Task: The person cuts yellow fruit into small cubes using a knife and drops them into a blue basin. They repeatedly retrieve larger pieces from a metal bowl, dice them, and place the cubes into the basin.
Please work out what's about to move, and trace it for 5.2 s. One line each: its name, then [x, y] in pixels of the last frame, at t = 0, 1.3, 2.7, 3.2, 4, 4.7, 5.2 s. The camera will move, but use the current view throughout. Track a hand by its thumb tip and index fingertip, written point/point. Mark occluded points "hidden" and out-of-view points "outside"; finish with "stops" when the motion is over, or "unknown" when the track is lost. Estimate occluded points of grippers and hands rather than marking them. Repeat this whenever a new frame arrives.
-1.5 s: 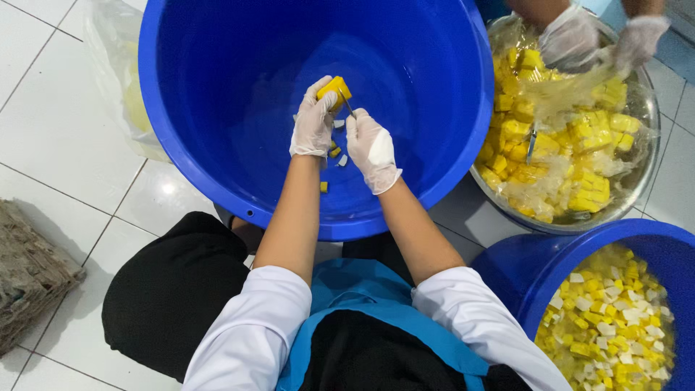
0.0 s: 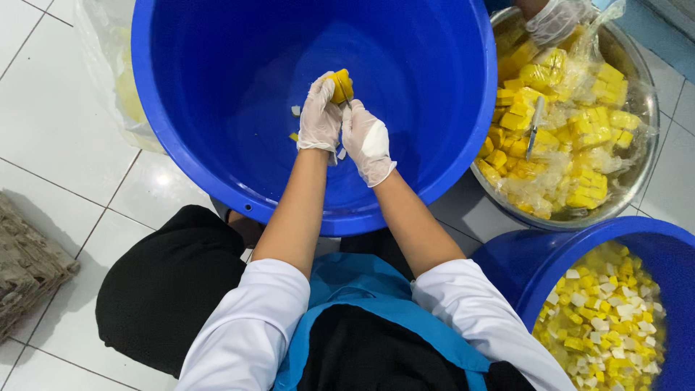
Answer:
small kitchen knife: [347, 101] [360, 99] [347, 155] [532, 122] [529, 132] [456, 115] [360, 94]
yellow food block: [340, 86] [337, 93] [335, 168] hidden hidden hidden hidden
yellow food block: hidden hidden hidden hidden hidden [425, 91] [339, 94]
left hand: [328, 81]/[332, 72] [341, 105]/[345, 86] [330, 161]/[326, 164] [333, 128]/[321, 122] [355, 119]/[332, 110] [360, 83]/[387, 113] [322, 69]/[339, 70]
right hand: [347, 109]/[350, 111] [363, 105]/[362, 105] [354, 172]/[358, 168] [518, 124]/[508, 127] [499, 119]/[516, 124] [414, 96]/[437, 85] [365, 111]/[363, 98]

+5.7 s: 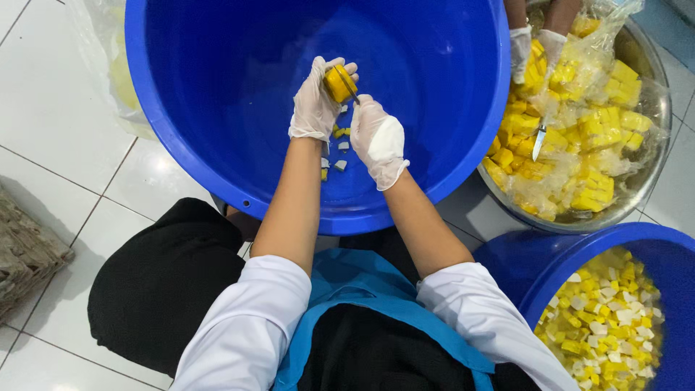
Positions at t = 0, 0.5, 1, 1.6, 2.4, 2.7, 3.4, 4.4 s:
small kitchen knife: [353, 95] [351, 96] [351, 104] [356, 88] [351, 90] [346, 108] hidden hidden
yellow food block: [340, 83] [344, 93] [331, 88] [339, 79] [345, 74] [344, 96] [334, 124] hidden
left hand: [315, 57]/[342, 59] [339, 71]/[343, 65] [323, 67]/[327, 67] [326, 70]/[329, 63] [327, 67]/[334, 57] [341, 82]/[343, 80] [326, 102]/[324, 114] [375, 80]/[383, 84]
right hand: [358, 106]/[359, 100] [356, 114]/[357, 108] [357, 118]/[358, 118] [356, 97]/[355, 98] [352, 101]/[354, 104] [347, 125]/[350, 126] [449, 91]/[448, 87] [519, 126]/[537, 119]

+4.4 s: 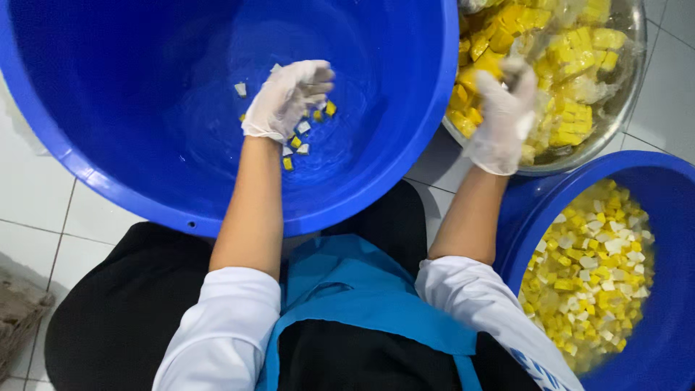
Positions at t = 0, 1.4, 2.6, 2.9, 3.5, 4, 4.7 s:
small kitchen knife: hidden [299, 87] [302, 66] [314, 56] [291, 80] [299, 85] hidden
yellow food block: [488, 72] [285, 76] [291, 73] [291, 71] [280, 62] [292, 68] [299, 122]
left hand: [306, 67]/[321, 68] [249, 50]/[282, 50] [271, 59]/[282, 54] [277, 58]/[281, 50] [255, 56]/[262, 40] [270, 57]/[281, 51] [291, 104]/[280, 104]
right hand: [480, 85]/[500, 72] [306, 99]/[310, 101] [289, 90]/[294, 70] [314, 72]/[311, 60] [297, 96]/[301, 89] [307, 97]/[309, 95] [335, 88]/[335, 83]

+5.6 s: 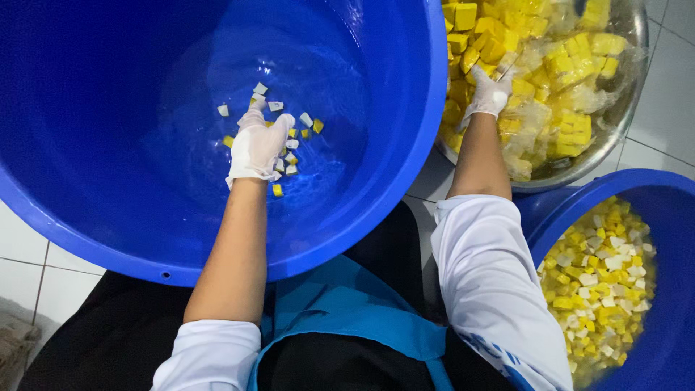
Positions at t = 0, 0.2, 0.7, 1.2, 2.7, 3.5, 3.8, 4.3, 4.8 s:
small kitchen knife: [505, 72] [501, 62] [534, 85] [247, 85] [282, 124] [247, 139] [253, 132] [262, 127] [276, 126]
yellow food block: hidden hidden [505, 83] [266, 116] [238, 112] [229, 109] [233, 111] [239, 111] [242, 113]
yellow food block: hidden hidden hidden [265, 140] [235, 145] [238, 144] [241, 145] [248, 145] [249, 146]
left hand: [288, 116]/[259, 103] [289, 117]/[262, 103] [282, 111]/[269, 101] [247, 102]/[267, 79] [222, 113]/[237, 98] [223, 116]/[227, 91] [229, 115]/[231, 93] [238, 117]/[239, 94] [249, 123]/[249, 104]
right hand: [473, 65]/[498, 58] [466, 67]/[494, 57] [514, 80]/[516, 71] [247, 141]/[245, 94] [282, 139]/[283, 115] [251, 148]/[254, 146] [260, 143]/[263, 140] [268, 142]/[271, 137] [287, 141]/[289, 134]

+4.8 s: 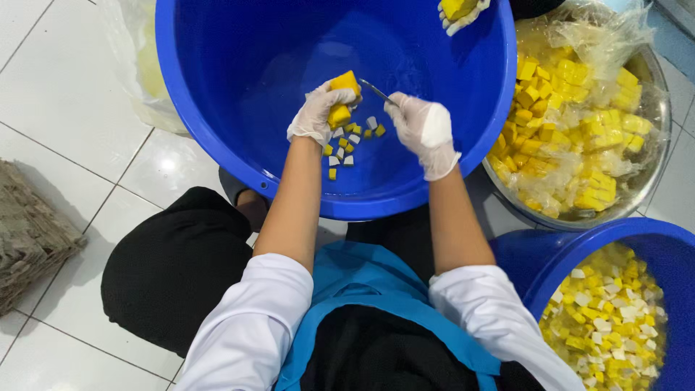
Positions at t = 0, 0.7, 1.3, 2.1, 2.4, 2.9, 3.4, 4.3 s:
small kitchen knife: [383, 97] [376, 103] [366, 135] [352, 109] [346, 116] [343, 119] [348, 126] [356, 114]
yellow food block: [345, 86] [362, 98] hidden hidden hidden hidden hidden hidden
yellow food block: [339, 115] [344, 125] [339, 137] [328, 98] [329, 107] [332, 108] [334, 112] [335, 115]
left hand: [351, 94]/[351, 81] [366, 112]/[370, 96] [349, 124]/[349, 126] [307, 67]/[334, 71] [299, 67]/[335, 73] [298, 73]/[335, 71] [294, 73]/[335, 73] [313, 65]/[363, 83]
right hand: [389, 111]/[389, 107] [388, 107]/[385, 102] [378, 141]/[378, 138] [356, 120]/[359, 122] [352, 126]/[353, 126] [348, 132]/[352, 131] [353, 140]/[361, 139] [364, 120]/[354, 111]

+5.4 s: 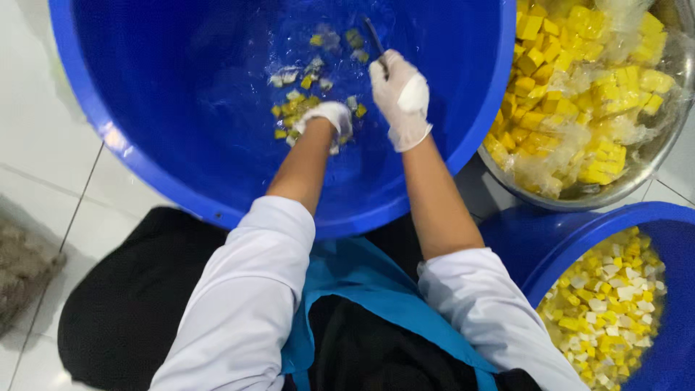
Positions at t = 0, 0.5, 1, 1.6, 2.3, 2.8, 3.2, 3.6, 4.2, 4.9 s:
small kitchen knife: [379, 52] [370, 58] [389, 51] [333, 94] [335, 114] [561, 90] [560, 97] [560, 102] [353, 46] [311, 85]
white and yellow food chunk: hidden hidden [340, 92] [320, 70] [322, 104] hidden hidden hidden hidden hidden
yellow food block: hidden hidden hidden hidden hidden hidden hidden hidden [313, 74] [297, 65]
left hand: [340, 130]/[339, 128] [368, 122]/[369, 116] [349, 83]/[350, 88] [302, 60]/[317, 52] [326, 98]/[322, 91] [356, 104]/[321, 80] [355, 116]/[321, 81] [357, 102]/[326, 83] [292, 45]/[320, 52] [271, 46]/[290, 35]
right hand: [375, 66]/[381, 69] [368, 73]/[373, 73] [384, 73]/[382, 59] [337, 105]/[342, 104] [344, 122]/[345, 123] [545, 88]/[545, 89] [499, 97]/[525, 95] [541, 89]/[541, 90] [335, 69]/[338, 62] [314, 97]/[320, 91]

